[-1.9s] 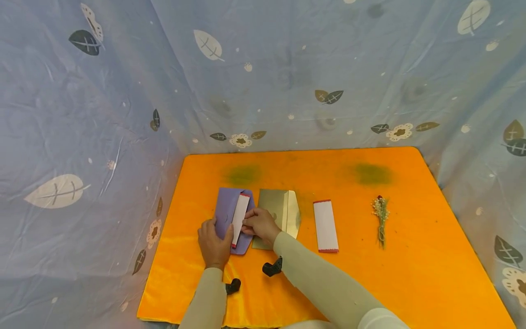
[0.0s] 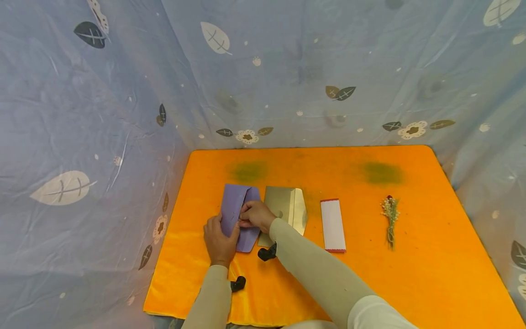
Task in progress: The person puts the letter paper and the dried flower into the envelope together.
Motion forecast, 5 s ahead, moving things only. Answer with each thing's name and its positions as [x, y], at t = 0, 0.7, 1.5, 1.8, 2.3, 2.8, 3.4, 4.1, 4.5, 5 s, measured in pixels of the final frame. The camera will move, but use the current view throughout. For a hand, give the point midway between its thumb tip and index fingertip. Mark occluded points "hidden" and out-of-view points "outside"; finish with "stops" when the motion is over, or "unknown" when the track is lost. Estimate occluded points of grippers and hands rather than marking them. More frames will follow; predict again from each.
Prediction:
left hand: [231, 219] [232, 219] [234, 220] [234, 221] [233, 220] [233, 221] [233, 223] [259, 220] [282, 222] [288, 226]
right hand: [240, 217] [247, 215] [295, 211] [302, 212] [328, 219] [356, 220] [385, 223] [403, 224] [410, 225] [410, 222]

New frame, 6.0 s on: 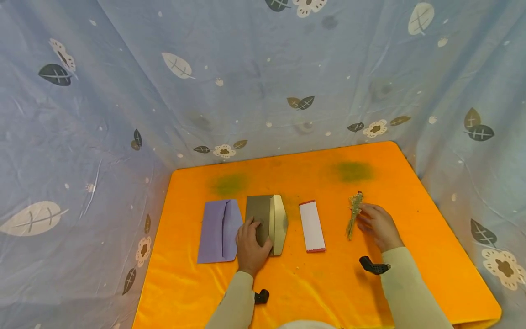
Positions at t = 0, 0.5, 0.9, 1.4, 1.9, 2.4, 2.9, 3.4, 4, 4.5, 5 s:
dried flower sprig: [354, 212] [351, 211] [358, 207] [354, 209] [343, 206] [322, 213] [315, 213] [309, 214] [299, 217] [293, 218] [285, 223]
right hand: [364, 205] [360, 204] [366, 201] [367, 204] [353, 200] [332, 208] [324, 210] [318, 210] [308, 212] [300, 215] [293, 219]

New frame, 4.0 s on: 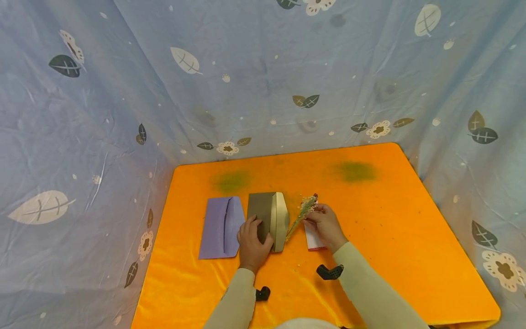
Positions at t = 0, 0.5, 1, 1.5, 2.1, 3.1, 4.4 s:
dried flower sprig: [302, 215] [295, 216] [288, 220] [286, 220] [281, 220] [279, 219] [275, 217]
right hand: [311, 211] [303, 213] [295, 217] [294, 217] [288, 219] [285, 220] [281, 217]

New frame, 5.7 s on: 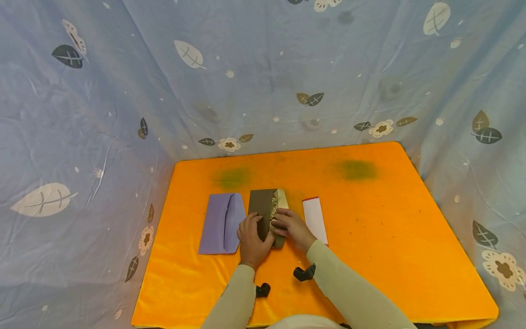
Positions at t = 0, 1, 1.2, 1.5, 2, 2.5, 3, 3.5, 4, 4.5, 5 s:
right hand: [278, 212] [273, 211] [273, 209] [273, 207] [273, 206] [272, 206] [283, 208] [287, 212] [297, 213] [315, 209] [331, 210]

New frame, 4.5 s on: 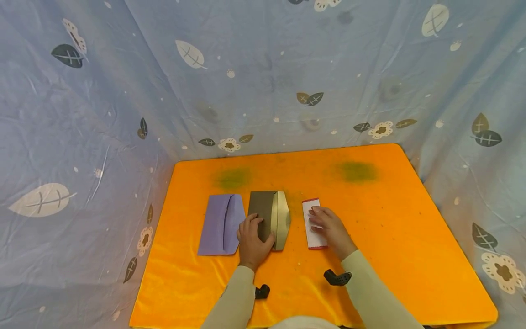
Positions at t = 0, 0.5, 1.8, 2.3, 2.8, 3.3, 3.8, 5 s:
folded white letter paper with red edges: [314, 224] [314, 224] [314, 223] [317, 220] [312, 227] [311, 230] [306, 224] [284, 220]
right hand: [315, 210] [330, 211] [321, 223] [324, 218] [321, 223] [317, 225] [317, 224] [294, 221]

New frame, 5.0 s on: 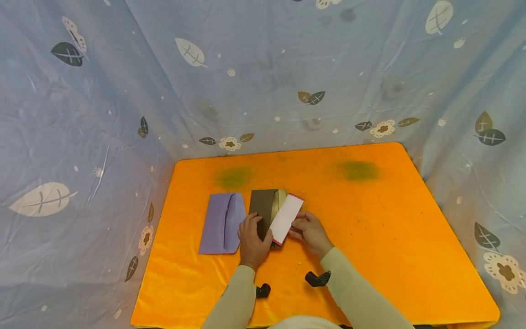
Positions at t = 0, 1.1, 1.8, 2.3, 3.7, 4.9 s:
folded white letter paper with red edges: [285, 219] [277, 217] [273, 215] [271, 213] [272, 211] hidden
right hand: [295, 220] [283, 221] [278, 220] [274, 217] [273, 219] [269, 219]

